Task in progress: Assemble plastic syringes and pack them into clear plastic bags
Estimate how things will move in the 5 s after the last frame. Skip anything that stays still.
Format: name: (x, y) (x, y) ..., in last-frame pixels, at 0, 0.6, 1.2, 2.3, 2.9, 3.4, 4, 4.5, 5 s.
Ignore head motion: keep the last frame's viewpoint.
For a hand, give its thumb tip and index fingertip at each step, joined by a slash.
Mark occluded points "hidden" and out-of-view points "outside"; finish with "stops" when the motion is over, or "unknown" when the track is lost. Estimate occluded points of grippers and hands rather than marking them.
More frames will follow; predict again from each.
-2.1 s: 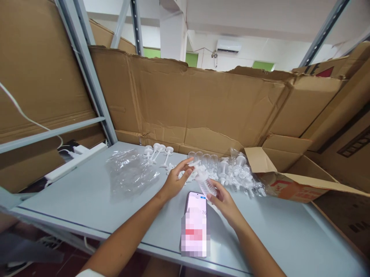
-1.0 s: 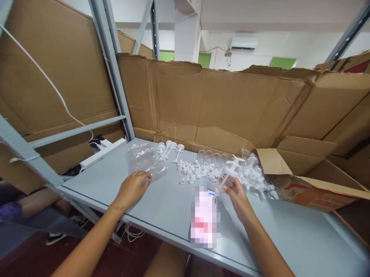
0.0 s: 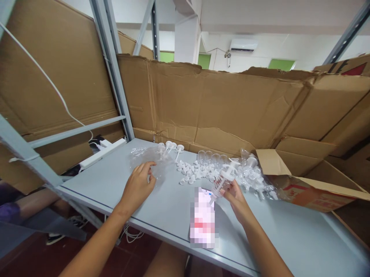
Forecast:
clear plastic syringe with white plunger: (225, 175) (187, 184) (184, 179) (221, 184) (230, 184) (239, 178) (238, 171) (221, 176) (216, 176)
clear plastic bag: (157, 165) (155, 173) (152, 177) (168, 184) (173, 179) (176, 180) (180, 183) stops
left hand: (152, 175)/(156, 166) (162, 189)/(163, 188) (145, 168)/(145, 169) (196, 190)/(201, 188) (197, 190)/(202, 191) (206, 184)/(208, 185) (208, 183)/(213, 184) (201, 179)/(209, 178) (203, 180)/(210, 180)
right hand: (222, 188)/(223, 174) (182, 192)/(183, 180) (178, 189)/(177, 180) (219, 194)/(211, 182) (228, 191)/(226, 175) (237, 188)/(234, 173) (233, 178)/(245, 161) (226, 178)/(227, 167) (231, 176)/(238, 166)

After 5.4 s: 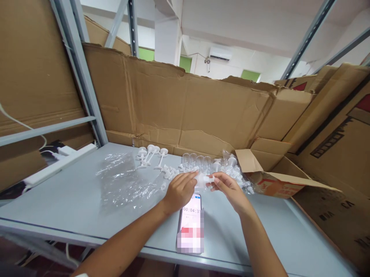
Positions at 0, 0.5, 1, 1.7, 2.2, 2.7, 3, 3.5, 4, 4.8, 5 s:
clear plastic syringe with white plunger: (198, 181) (196, 176) (194, 172) (190, 178) (187, 172) (184, 173) (181, 173) (175, 160) (203, 165) (214, 169) (228, 163)
clear plastic bag: (168, 192) (170, 192) (188, 168) (184, 164) (183, 163) (179, 163) (177, 163) (185, 154) (210, 156) (216, 159) (225, 156)
left hand: (192, 185)/(198, 184) (202, 197)/(208, 198) (175, 163)/(166, 151) (185, 175)/(190, 163) (181, 168)/(183, 159) (182, 174)/(184, 159) (179, 172)/(185, 162) (169, 160)/(171, 160) (184, 177)/(187, 168) (197, 184)/(199, 176) (190, 177)/(192, 171)
right hand: (216, 178)/(211, 177) (202, 193)/(197, 194) (217, 182)/(214, 179) (207, 186)/(205, 182) (215, 176)/(207, 174) (205, 182)/(200, 181) (203, 178)/(202, 170) (208, 179)/(206, 177) (215, 166)/(214, 163) (212, 170)/(210, 166) (220, 170)/(223, 162)

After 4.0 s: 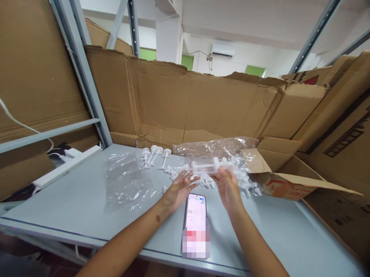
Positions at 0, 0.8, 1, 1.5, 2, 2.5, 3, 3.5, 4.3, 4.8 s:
clear plastic syringe with white plunger: (207, 167) (219, 170) (234, 164) (224, 178) (220, 183) (217, 190) (204, 195) (205, 192) (210, 186) (210, 183)
clear plastic bag: (214, 157) (221, 160) (230, 156) (220, 184) (218, 191) (219, 201) (207, 205) (205, 201) (211, 195) (207, 189)
handful of small white nozzles: (186, 179) (186, 179) (186, 179) (186, 179) (184, 178) (172, 169) (175, 170) (176, 171) (173, 170) (170, 168)
left hand: (188, 179)/(191, 170) (201, 186)/(203, 178) (194, 179)/(196, 172) (190, 189)/(191, 177) (190, 180)/(188, 176) (172, 157)/(175, 163) (178, 162)/(180, 167) (176, 161)/(181, 164) (182, 170)/(182, 169) (178, 164)/(179, 162)
right hand: (220, 168)/(219, 164) (216, 171)/(215, 167) (225, 171)/(228, 163) (229, 189)/(227, 174) (225, 191)/(223, 178) (221, 198)/(218, 186) (212, 206)/(206, 197) (210, 204)/(203, 189) (213, 197)/(209, 183) (212, 192)/(210, 177)

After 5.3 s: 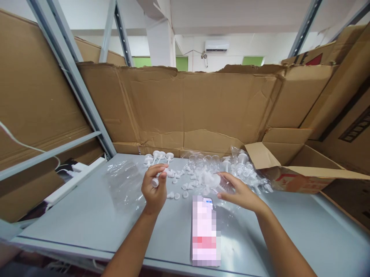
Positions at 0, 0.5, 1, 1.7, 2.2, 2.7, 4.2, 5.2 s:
clear plastic syringe with white plunger: (214, 182) (211, 189) (208, 191) (214, 176) (213, 176) (218, 174) (217, 187) (219, 181)
clear plastic bag: (213, 185) (212, 196) (209, 197) (205, 169) (205, 168) (208, 167) (215, 194) (212, 184)
handful of small white nozzles: (157, 179) (172, 176) (175, 175) (197, 184) hidden hidden (224, 218) (225, 208)
left hand: (165, 172)/(165, 170) (182, 173)/(182, 167) (181, 172)/(181, 158) (201, 190)/(201, 182) (200, 186)/(198, 191) (187, 176)/(187, 179) (179, 172)/(181, 168) (181, 172)/(183, 163)
right hand: (220, 192)/(216, 175) (218, 201)/(211, 182) (216, 204)/(209, 186) (220, 190)/(219, 170) (216, 189)/(217, 171) (220, 185)/(220, 170) (218, 198)/(214, 183) (220, 191)/(219, 174)

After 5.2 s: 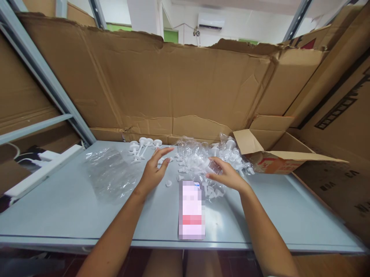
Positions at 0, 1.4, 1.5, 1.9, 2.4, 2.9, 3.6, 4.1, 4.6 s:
clear plastic syringe with white plunger: (208, 166) (209, 174) (208, 174) (209, 174) (216, 156) (206, 158) (199, 174) (196, 186) (196, 193)
clear plastic bag: (201, 168) (207, 183) (206, 183) (207, 183) (212, 146) (201, 153) (196, 170) (191, 181) (189, 196)
handful of small white nozzles: (212, 190) (215, 202) (215, 202) (215, 201) (208, 192) (202, 183) (188, 194) (180, 205) (176, 222)
left hand: (169, 158)/(171, 149) (175, 162)/(174, 162) (172, 160)/(172, 160) (175, 162)/(178, 162) (178, 164)/(178, 157) (192, 179)/(193, 172) (188, 169)/(191, 165) (191, 174)/(195, 170) (185, 166)/(189, 163)
right hand: (208, 175)/(207, 160) (208, 185)/(205, 173) (208, 185)/(205, 173) (208, 185)/(204, 171) (213, 167)/(218, 149) (205, 166)/(209, 152) (204, 170)/(201, 161) (202, 167)/(199, 161) (201, 168)/(197, 165)

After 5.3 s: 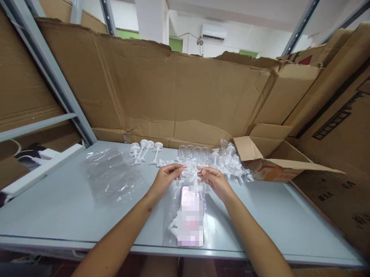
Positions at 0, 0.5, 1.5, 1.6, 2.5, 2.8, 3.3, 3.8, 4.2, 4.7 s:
clear plastic syringe with white plunger: (195, 199) (197, 200) (195, 202) (194, 202) (193, 195) (192, 195) (193, 194) (193, 194) (192, 192) (191, 191)
clear plastic bag: (188, 202) (190, 202) (189, 205) (188, 205) (187, 195) (186, 196) (186, 194) (187, 194) stops
handful of small white nozzles: (175, 225) (175, 224) (175, 227) (174, 225) (175, 208) (174, 211) (175, 209) stops
left hand: (183, 169)/(186, 167) (182, 170)/(186, 168) (175, 173)/(179, 180) (177, 171)/(179, 177) (182, 168)/(185, 166) (178, 166)/(184, 165) (178, 166)/(185, 165) (179, 165)/(185, 165) stops
right hand: (203, 171)/(198, 168) (207, 172)/(201, 167) (208, 174)/(204, 179) (206, 176)/(202, 177) (207, 170)/(208, 175) (204, 176)/(208, 181) (202, 177)/(207, 180) (203, 175)/(205, 175) (204, 178)/(203, 178) (204, 178)/(205, 179)

